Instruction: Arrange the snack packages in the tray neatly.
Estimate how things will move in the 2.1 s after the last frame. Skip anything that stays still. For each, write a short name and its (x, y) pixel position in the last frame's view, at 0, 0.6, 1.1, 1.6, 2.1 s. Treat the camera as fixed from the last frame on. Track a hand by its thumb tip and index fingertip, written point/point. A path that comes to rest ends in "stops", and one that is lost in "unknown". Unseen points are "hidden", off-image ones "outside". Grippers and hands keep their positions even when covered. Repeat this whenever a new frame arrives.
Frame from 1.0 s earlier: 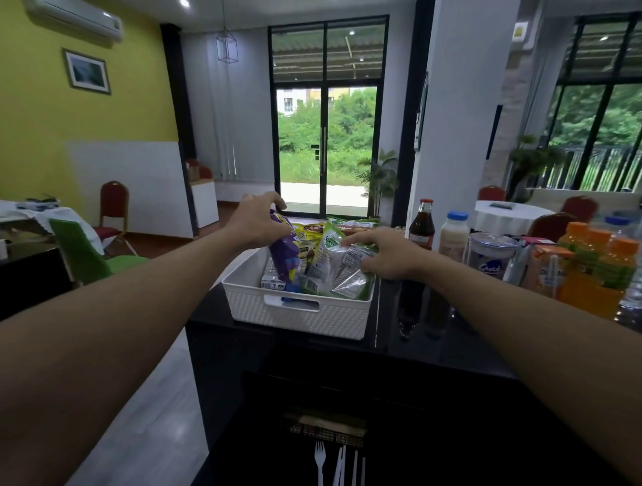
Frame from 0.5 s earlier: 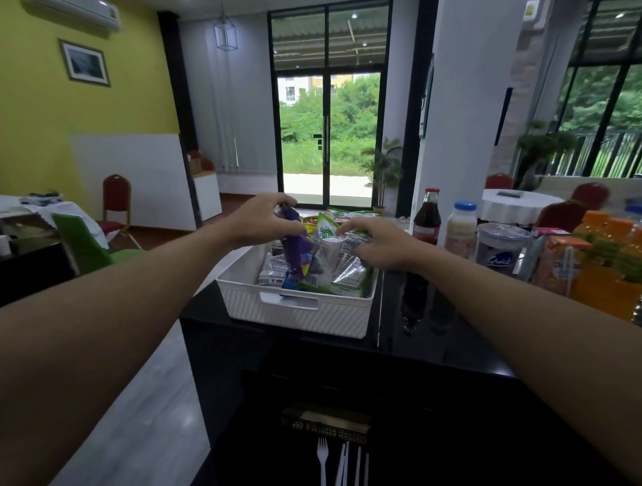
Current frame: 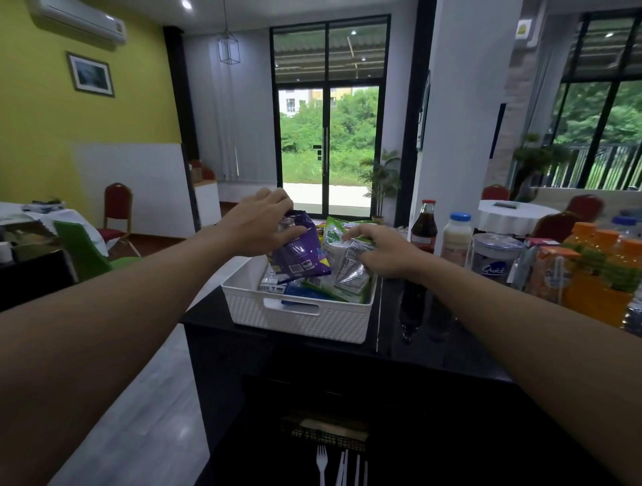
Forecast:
purple snack packet: (299, 250) (279, 275) (290, 281) stops
green and silver snack packet: (346, 269) (336, 271) (334, 280) (333, 280) (326, 282)
left hand: (304, 229)/(290, 214) (294, 257)/(286, 243) (296, 268)/(295, 246) (295, 265)/(282, 253) (299, 269)/(292, 254)
right hand: (367, 258)/(342, 240) (363, 254)/(335, 245) (337, 277)/(329, 251) (350, 273)/(320, 250) (322, 289)/(321, 253)

